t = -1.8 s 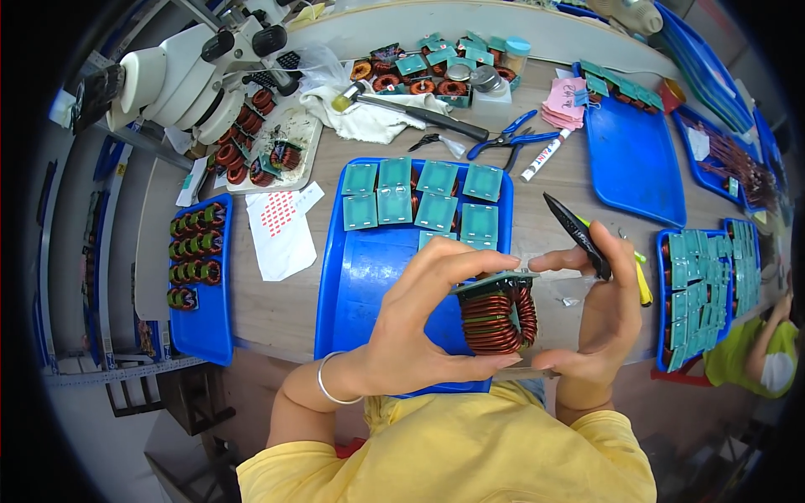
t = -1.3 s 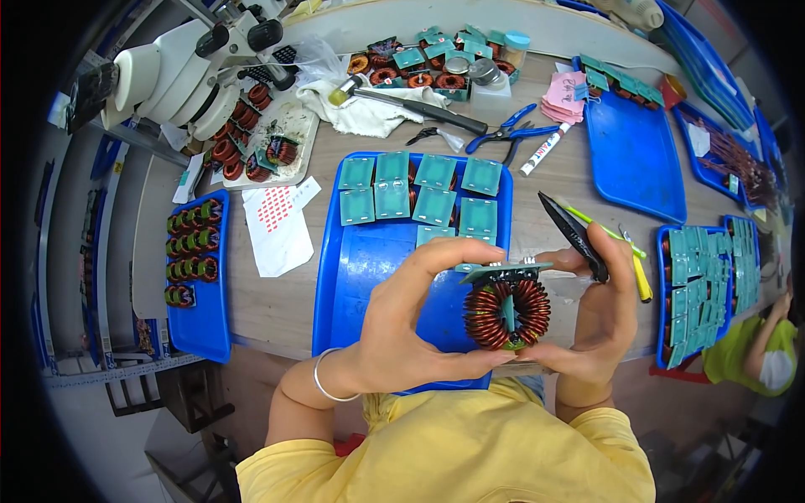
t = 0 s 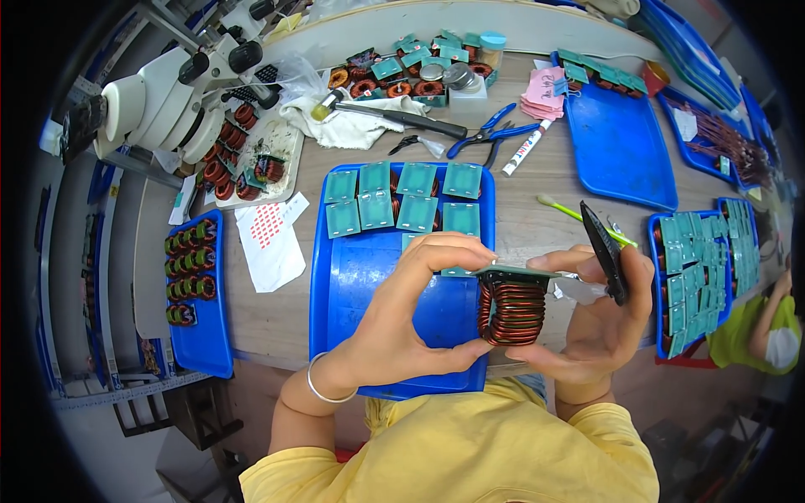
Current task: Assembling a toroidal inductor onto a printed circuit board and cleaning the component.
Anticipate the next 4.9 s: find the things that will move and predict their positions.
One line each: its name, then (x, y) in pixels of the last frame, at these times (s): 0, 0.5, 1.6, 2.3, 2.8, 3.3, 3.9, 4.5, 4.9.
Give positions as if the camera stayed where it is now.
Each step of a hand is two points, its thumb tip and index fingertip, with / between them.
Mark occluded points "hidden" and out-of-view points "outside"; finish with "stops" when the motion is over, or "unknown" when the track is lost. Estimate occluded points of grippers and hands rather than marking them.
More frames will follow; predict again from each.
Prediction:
copper toroidal inductor on green circuit board: (512, 306) (494, 312) (506, 271) (204, 288) (193, 316) stops
copper toroidal inductor on green circuit board: (414, 241) (414, 241) (414, 241) (414, 241) (414, 241) (414, 241) (428, 267) (483, 278) (476, 282)
black pointed glue piping cone: (605, 250) (585, 237) (574, 208) (620, 178) (592, 168) (529, 168) (505, 191) (555, 205) (542, 205)
left hand: (485, 346)/(484, 264) (482, 348)/(471, 275) (490, 301)/(505, 270) (224, 302)/(185, 286) (201, 329)/(184, 304) (363, 293)/(348, 256) (429, 284)/(392, 239) (478, 342)/(461, 235) (467, 327)/(452, 244)
right hand: (498, 356)/(605, 251) (488, 358)/(602, 221) (488, 309)/(595, 197) (587, 258)/(629, 169) (558, 229)/(600, 158) (505, 224)/(533, 157) (479, 278)/(513, 180) (481, 331)/(571, 191) (471, 337)/(560, 191)

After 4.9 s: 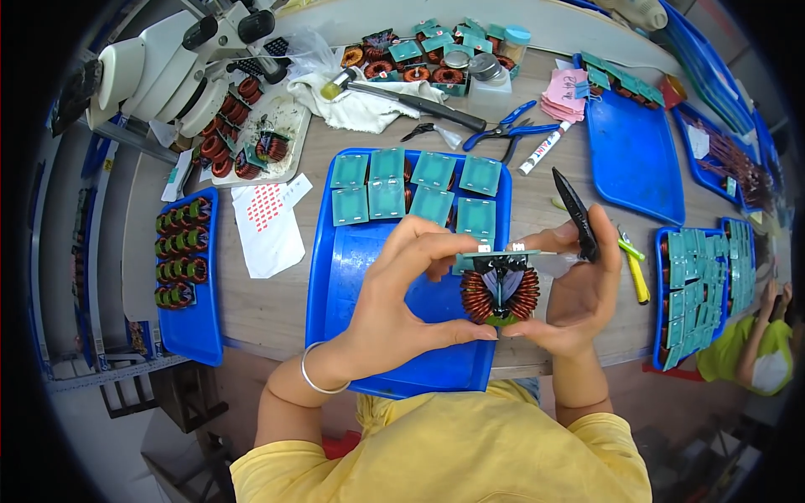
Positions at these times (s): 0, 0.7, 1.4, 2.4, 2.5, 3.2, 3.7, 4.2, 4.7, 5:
copper toroidal inductor on green circuit board: (499, 288) (497, 295) (495, 302) (501, 301) (503, 301) (491, 290) (470, 298) (477, 296) (484, 294) (486, 293)
black pointed glue piping cone: (576, 214) (576, 217) (574, 223) (592, 237) (593, 241) (601, 215) (535, 222) (534, 225) (550, 222) (563, 224)
left hand: (483, 332)/(476, 246) (487, 343)/(474, 252) (488, 356)/(472, 262) (485, 344)/(503, 252) (483, 343)/(501, 254) (486, 331)/(476, 251) (480, 344)/(473, 232) (478, 338)/(475, 243) (471, 335)/(473, 248) (472, 334)/(472, 245)
right hand: (488, 343)/(595, 202) (489, 355)/(593, 207) (492, 354)/(584, 217) (481, 353)/(612, 225) (482, 354)/(615, 232) (513, 360)/(617, 209) (476, 348)/(544, 213) (476, 340)/(542, 219) (487, 321)/(561, 215) (493, 324)/(578, 211)

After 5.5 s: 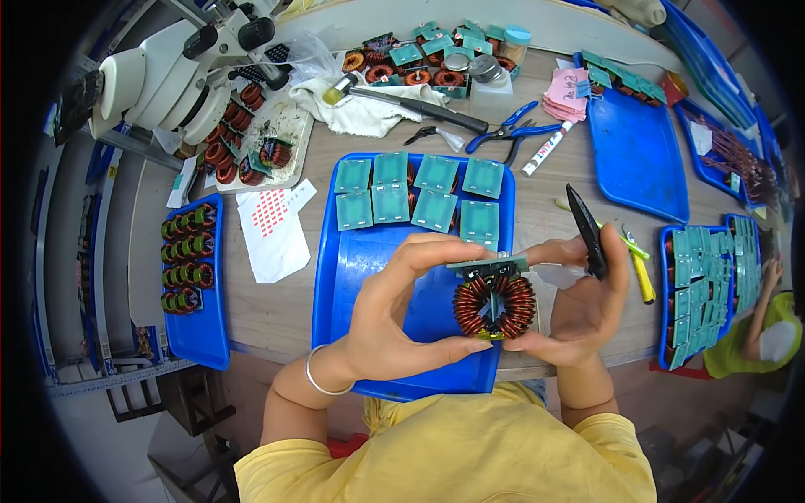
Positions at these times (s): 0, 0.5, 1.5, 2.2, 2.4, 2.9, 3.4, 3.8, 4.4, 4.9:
copper toroidal inductor on green circuit board: (493, 301) (508, 299) (486, 285) stops
black pointed glue piping cone: (587, 230) (610, 244) (602, 276) (558, 295) (558, 300) (538, 294) (534, 290) (533, 283) stops
left hand: (478, 349)/(476, 249) (481, 336)/(484, 256) (483, 336)/(465, 246) (481, 329)/(464, 246) (483, 330)/(470, 255) (481, 328)/(475, 253) stops
right hand: (490, 361)/(602, 220) (493, 354)/(632, 238) (619, 331)/(612, 259) (561, 319)/(577, 289) (559, 315)/(581, 282) (539, 316)/(560, 287) (536, 312)/(553, 287) (540, 302)/(557, 279) (542, 301)/(557, 278) (543, 294)/(560, 273)

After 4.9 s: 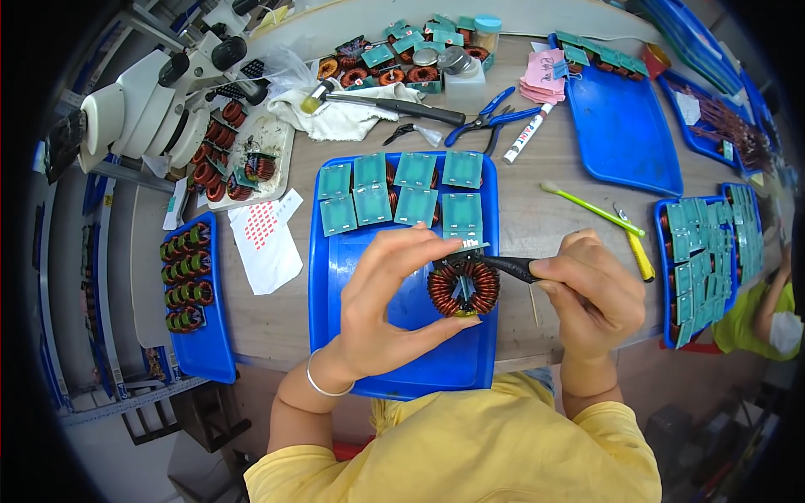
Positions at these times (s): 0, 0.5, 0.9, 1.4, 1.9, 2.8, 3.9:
black pointed glue piping cone: (514, 268) (513, 270) (516, 266) (518, 268) (516, 270) (514, 274) (527, 196)

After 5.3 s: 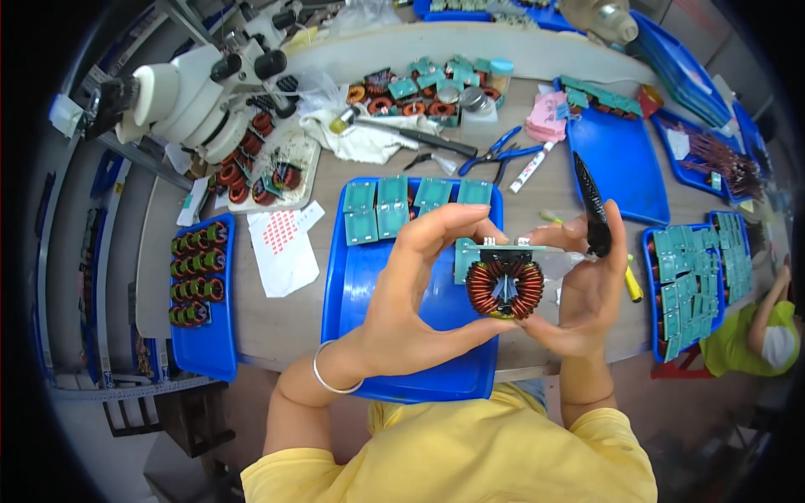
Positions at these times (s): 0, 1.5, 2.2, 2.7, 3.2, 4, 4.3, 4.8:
copper toroidal inductor on green circuit board: (504, 279) (571, 363) (560, 343) (558, 336) (556, 330) (553, 328) (554, 323) (565, 319)
black pointed glue piping cone: (592, 206) (616, 370) (604, 355) (596, 344) (595, 337) (592, 337) (584, 333) (657, 256)
left hand: (503, 328)/(481, 203) (554, 399)/(576, 293) (547, 367)/(574, 302) (549, 359)/(573, 286) (549, 356)/(576, 278) (549, 355)/(577, 273) (552, 349)/(574, 265) (553, 371)/(537, 192)
right hand: (512, 321)/(607, 195) (592, 386)/(628, 383) (587, 373)/(622, 371) (583, 361)/(617, 362) (584, 355)/(615, 358) (579, 353)/(611, 355) (570, 354)/(596, 355) (558, 377)/(672, 249)

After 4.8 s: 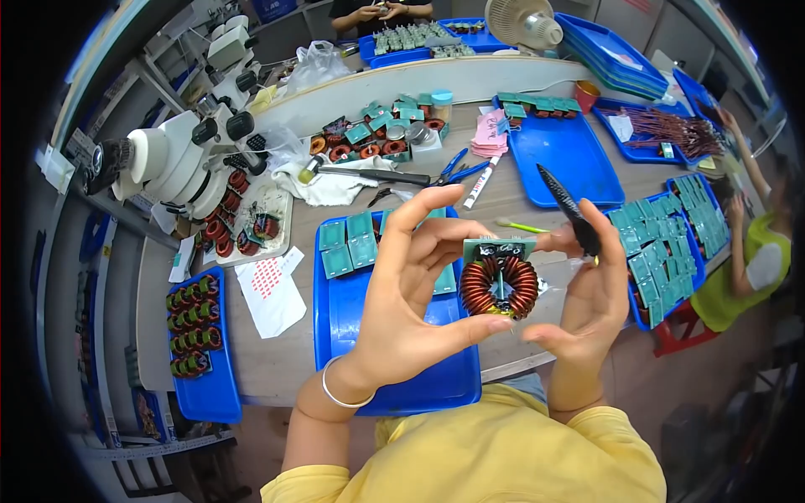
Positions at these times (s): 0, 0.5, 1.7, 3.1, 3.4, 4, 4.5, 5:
copper toroidal inductor on green circuit board: (499, 279) (500, 288) (494, 275) (495, 271) (501, 269) (514, 282) (513, 289) (506, 269)
black pointed glue piping cone: (570, 211) (572, 288) (583, 209) (629, 200) (567, 209) (602, 227) (612, 230) (563, 194)
left hand: (507, 330)/(451, 186) (509, 339)/(449, 184) (514, 322)/(461, 190) (501, 332)/(479, 228) (504, 318)/(476, 225) (495, 327)/(488, 237) (487, 334)/(492, 253) (483, 302)/(522, 263)
right hand: (512, 333)/(587, 204) (559, 308)/(586, 285) (529, 316)/(595, 200) (551, 354)/(638, 194) (493, 325)/(573, 204) (506, 327)/(605, 219) (501, 332)/(622, 223) (501, 293)/(577, 191)

